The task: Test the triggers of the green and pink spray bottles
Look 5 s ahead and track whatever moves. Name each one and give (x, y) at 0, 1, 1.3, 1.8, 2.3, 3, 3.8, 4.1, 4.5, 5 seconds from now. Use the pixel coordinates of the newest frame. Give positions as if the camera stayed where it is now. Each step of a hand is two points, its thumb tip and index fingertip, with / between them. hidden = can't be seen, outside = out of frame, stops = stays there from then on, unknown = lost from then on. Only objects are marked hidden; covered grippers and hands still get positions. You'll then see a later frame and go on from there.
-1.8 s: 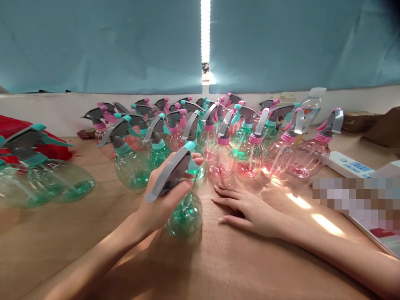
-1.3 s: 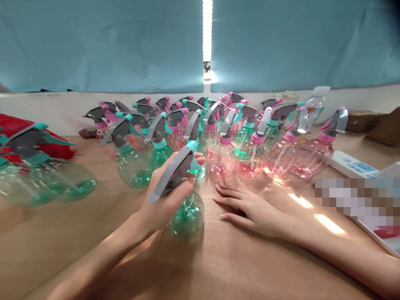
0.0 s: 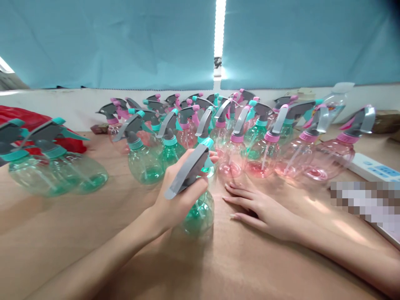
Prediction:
left hand: (207, 179)/(217, 161) (204, 177)/(213, 162) (205, 177)/(213, 159) (205, 177)/(211, 158) (206, 177)/(212, 158) (205, 178)/(215, 161) (205, 178)/(215, 158) (211, 178)/(220, 151) (212, 176)/(221, 156) (211, 175)/(222, 157)

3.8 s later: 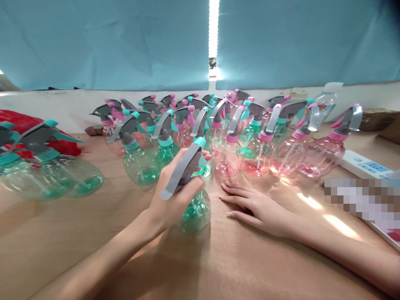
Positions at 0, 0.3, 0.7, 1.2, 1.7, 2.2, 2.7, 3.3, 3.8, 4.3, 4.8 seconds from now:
left hand: (200, 178)/(209, 158) (205, 178)/(214, 151) (206, 176)/(216, 156) (206, 175)/(216, 157) (204, 176)/(213, 157) (200, 178)/(209, 170) (201, 179)/(213, 160) (204, 175)/(213, 155) (205, 174)/(213, 156) (204, 176)/(212, 160) (201, 178)/(206, 176)

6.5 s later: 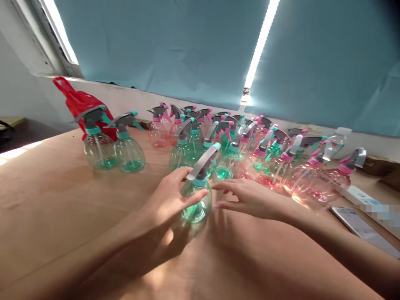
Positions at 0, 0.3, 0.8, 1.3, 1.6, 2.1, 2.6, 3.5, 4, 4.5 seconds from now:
green spray bottle with grey trigger head: (196, 193) (153, 173) (156, 156) (156, 154) stops
green spray bottle with grey trigger head: (181, 150) (181, 150) (181, 153) (180, 153) (179, 154) (178, 179) (231, 221) (253, 193) (254, 195) (250, 195)
left hand: (207, 188)/(201, 177) (157, 166)/(152, 157) (157, 151)/(153, 140) (156, 148)/(153, 138) (152, 152)/(146, 138) (173, 180)/(164, 154) (262, 194)/(256, 182) (265, 179)/(274, 167) (265, 179)/(272, 174) (261, 178)/(262, 180)
right hand: (215, 205)/(211, 189) (184, 165)/(189, 153) (173, 152)/(187, 140) (175, 149)/(180, 146) (174, 150)/(180, 148) (173, 179)/(179, 172) (232, 236)/(226, 206) (256, 207)/(247, 194) stops

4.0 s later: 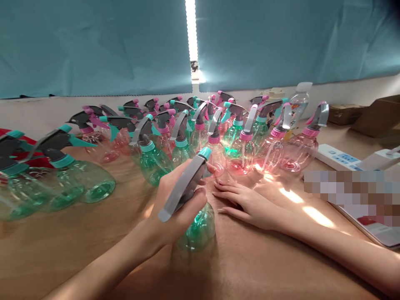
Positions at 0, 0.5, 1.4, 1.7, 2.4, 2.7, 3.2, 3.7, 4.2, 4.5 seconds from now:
left hand: (203, 190)/(211, 180) (197, 190)/(200, 192) (201, 184)/(210, 166) (202, 185)/(211, 168) (200, 185)/(206, 179) (196, 188)/(193, 194) (198, 187)/(203, 184) (204, 183)/(209, 161) stops

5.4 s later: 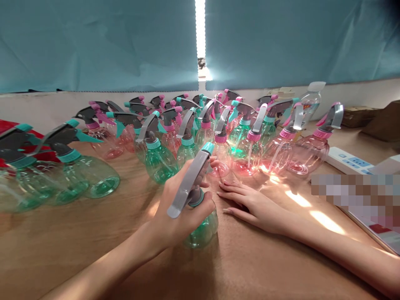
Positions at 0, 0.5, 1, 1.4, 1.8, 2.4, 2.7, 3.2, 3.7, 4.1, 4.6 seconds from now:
left hand: (209, 190)/(220, 162) (207, 191)/(209, 185) (208, 193)/(215, 175) (210, 188)/(219, 164) (211, 189)/(218, 167) (210, 190)/(215, 166) (210, 190)/(215, 166) (209, 194)/(210, 183) (208, 193)/(209, 184) (210, 188)/(216, 165) (213, 186)/(216, 163)

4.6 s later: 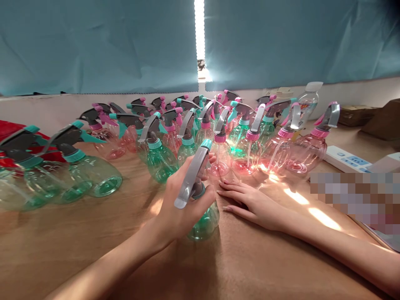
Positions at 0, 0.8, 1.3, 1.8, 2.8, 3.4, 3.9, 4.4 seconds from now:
green spray bottle with grey trigger head: (201, 205) (201, 205) (201, 205) (202, 209) (202, 214) (167, 233) (103, 211) (116, 177)
left hand: (212, 184)/(215, 162) (213, 183)/(215, 160) (211, 185)/(213, 172) (209, 191)/(206, 185) (221, 190)/(208, 156) (181, 219)/(175, 201) (113, 190)/(114, 181) (118, 166)/(122, 152)
right hand: (227, 210)/(215, 194) (227, 210)/(216, 194) (226, 210)/(216, 193) (226, 209)/(216, 194) (226, 211)/(215, 200) (179, 257)/(176, 204) (147, 189)/(160, 161) (141, 171)/(158, 144)

